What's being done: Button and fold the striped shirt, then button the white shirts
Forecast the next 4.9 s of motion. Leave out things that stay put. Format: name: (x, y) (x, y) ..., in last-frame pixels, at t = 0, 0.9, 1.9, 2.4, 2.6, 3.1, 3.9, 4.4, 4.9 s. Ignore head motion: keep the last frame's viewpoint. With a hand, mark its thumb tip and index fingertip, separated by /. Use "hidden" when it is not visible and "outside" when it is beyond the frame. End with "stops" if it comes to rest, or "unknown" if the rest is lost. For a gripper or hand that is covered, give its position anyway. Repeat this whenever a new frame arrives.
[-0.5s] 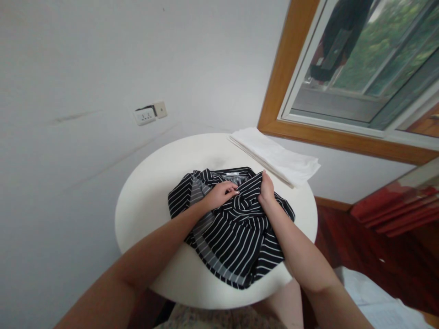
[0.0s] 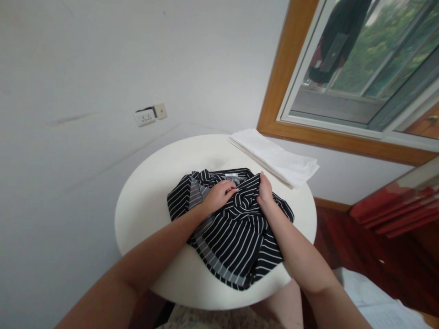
black and white striped shirt: (233, 228) (231, 225) (233, 225) (237, 220) (239, 219) (238, 220) (237, 220) (232, 206) (232, 210)
left hand: (237, 190)/(237, 192) (231, 183)/(232, 186) (231, 188)/(230, 188) (234, 191)/(236, 183) (234, 192)/(234, 184) (233, 187)/(236, 182) (233, 185)/(235, 183) (203, 163)/(205, 160) (221, 179)/(229, 175)
right hand: (263, 171)/(257, 177) (264, 171)/(259, 175) (239, 198)/(232, 194) (244, 178)/(242, 181) (253, 171)/(250, 174) (243, 175)/(241, 178) (240, 176)/(238, 181) (270, 167)/(265, 168) (265, 169)/(263, 169)

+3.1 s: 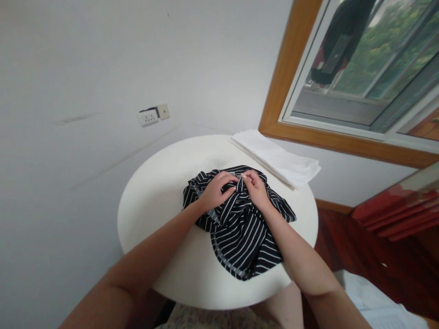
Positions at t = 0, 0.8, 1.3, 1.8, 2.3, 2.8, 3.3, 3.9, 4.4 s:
black and white striped shirt: (239, 220) (238, 220) (233, 206) (233, 210) (233, 210) (234, 211) (234, 210) (233, 213) (232, 209)
left hand: (235, 187)/(238, 182) (234, 185)/(236, 183) (205, 163)/(207, 160) (223, 179)/(230, 176) (232, 188)/(237, 187) (235, 189)/(238, 187) (232, 184)/(232, 183) (232, 184)/(233, 183) (219, 170)/(219, 178)
right hand: (244, 176)/(243, 178) (241, 177)/(240, 181) (272, 168)/(267, 169) (267, 169)/(265, 170) (272, 167)/(269, 170) (269, 169)/(265, 173) (260, 171)/(257, 172) (237, 186)/(239, 192) (255, 173)/(253, 180)

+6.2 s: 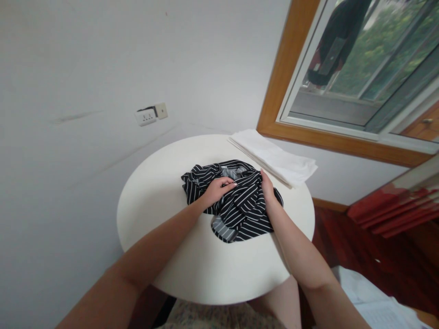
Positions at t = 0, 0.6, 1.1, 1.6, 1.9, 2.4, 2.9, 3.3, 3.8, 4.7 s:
black and white striped shirt: (237, 201) (235, 200) (233, 198) (232, 198) (231, 203) (227, 204) (229, 209) (197, 174) (171, 161) (171, 162)
left hand: (236, 185)/(235, 187) (232, 181)/(231, 183) (225, 177)/(227, 176) (203, 167)/(196, 160) (218, 183)/(209, 169) (211, 168)/(207, 154) (240, 207)/(238, 180) (194, 173)/(202, 163) (172, 165)/(175, 154) (188, 147)/(179, 136)

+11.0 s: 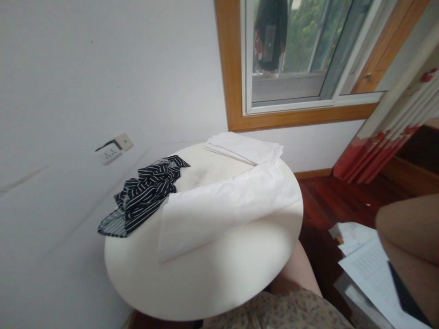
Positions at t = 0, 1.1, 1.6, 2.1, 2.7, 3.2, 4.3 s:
white shirt: (230, 208) (230, 208) (233, 206) (229, 207) (235, 231) (240, 240) (242, 237)

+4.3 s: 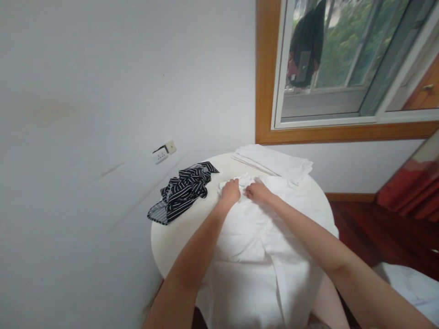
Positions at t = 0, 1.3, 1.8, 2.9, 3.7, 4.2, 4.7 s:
left hand: (235, 188)/(238, 183) (242, 191)/(241, 190) (243, 192)/(247, 188) (246, 193)/(246, 192) (241, 188)/(241, 187) (246, 196)/(250, 195) (251, 198)/(252, 196)
right hand: (246, 193)/(248, 192) (248, 190)/(247, 190) (249, 187)/(249, 190) (248, 190)/(250, 191) (253, 181)/(255, 186) (264, 174)/(264, 178) (266, 174)/(266, 179)

